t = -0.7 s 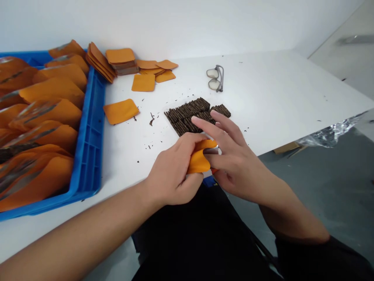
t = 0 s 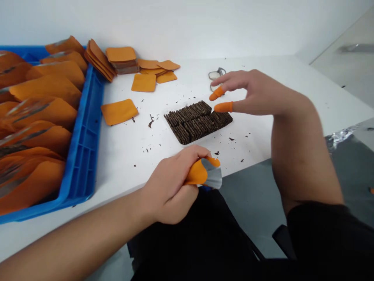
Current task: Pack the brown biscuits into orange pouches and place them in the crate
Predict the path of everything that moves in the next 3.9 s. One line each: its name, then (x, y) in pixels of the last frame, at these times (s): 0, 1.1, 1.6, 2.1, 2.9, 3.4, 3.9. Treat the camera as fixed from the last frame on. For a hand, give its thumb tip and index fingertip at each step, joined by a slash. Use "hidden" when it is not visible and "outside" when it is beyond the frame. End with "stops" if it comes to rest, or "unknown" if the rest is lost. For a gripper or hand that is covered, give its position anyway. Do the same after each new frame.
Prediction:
orange foil-lined pouch: (203, 172) (182, 155) (183, 142) (188, 147) (184, 144) (189, 152) (192, 147)
flat brown biscuit: hidden hidden hidden (204, 135) (208, 142) hidden hidden
left hand: (189, 185)/(208, 165) (185, 161)/(193, 126) (176, 158)/(189, 119) (179, 158)/(193, 125) (177, 158)/(175, 105) (185, 158)/(170, 103) (187, 156)/(178, 110)

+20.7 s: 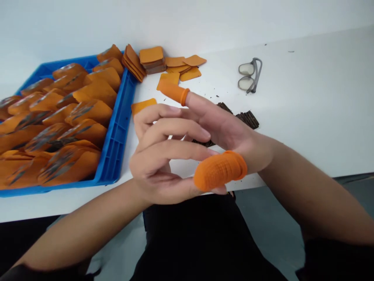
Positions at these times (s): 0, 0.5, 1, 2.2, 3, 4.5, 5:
orange foil-lined pouch: hidden hidden hidden hidden hidden (221, 87) (228, 12)
flat orange pouch: hidden hidden hidden hidden hidden (226, 89) (197, 80)
left hand: (231, 191)/(210, 153) (228, 181)/(215, 153) (236, 174)/(218, 155) (187, 114)/(182, 99) (195, 127)/(188, 99) (196, 127)/(200, 117) (195, 125)/(199, 115)

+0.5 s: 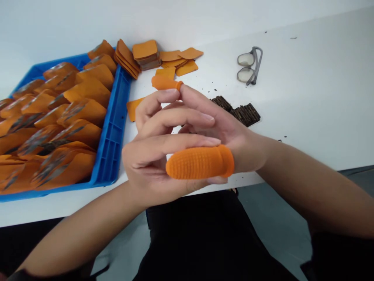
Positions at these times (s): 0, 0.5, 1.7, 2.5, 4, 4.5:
orange foil-lined pouch: hidden hidden hidden hidden (219, 81) outside
flat orange pouch: hidden hidden hidden hidden (224, 82) (190, 72)
left hand: (226, 181)/(212, 151) (233, 174)/(215, 153) (183, 110)/(177, 94) (190, 123)/(182, 93) (192, 124)/(197, 113) (190, 121)/(194, 111)

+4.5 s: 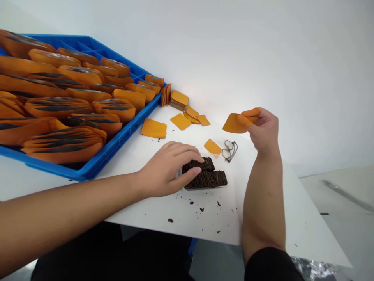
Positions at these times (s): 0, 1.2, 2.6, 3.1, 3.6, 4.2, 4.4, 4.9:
orange foil-lined pouch: (236, 123) (207, 140) (195, 164) (198, 154) (201, 155) (197, 154) (192, 155) (182, 160)
left hand: (199, 171)/(202, 165) (203, 167)/(177, 127) (194, 169)/(199, 149) (188, 164)/(197, 148) (189, 167)/(200, 147) (190, 166)/(196, 132) (195, 175)/(196, 133) (195, 169)/(198, 153)
right hand: (234, 119)/(240, 119) (185, 151)/(203, 151) (191, 181)/(214, 167) unknown

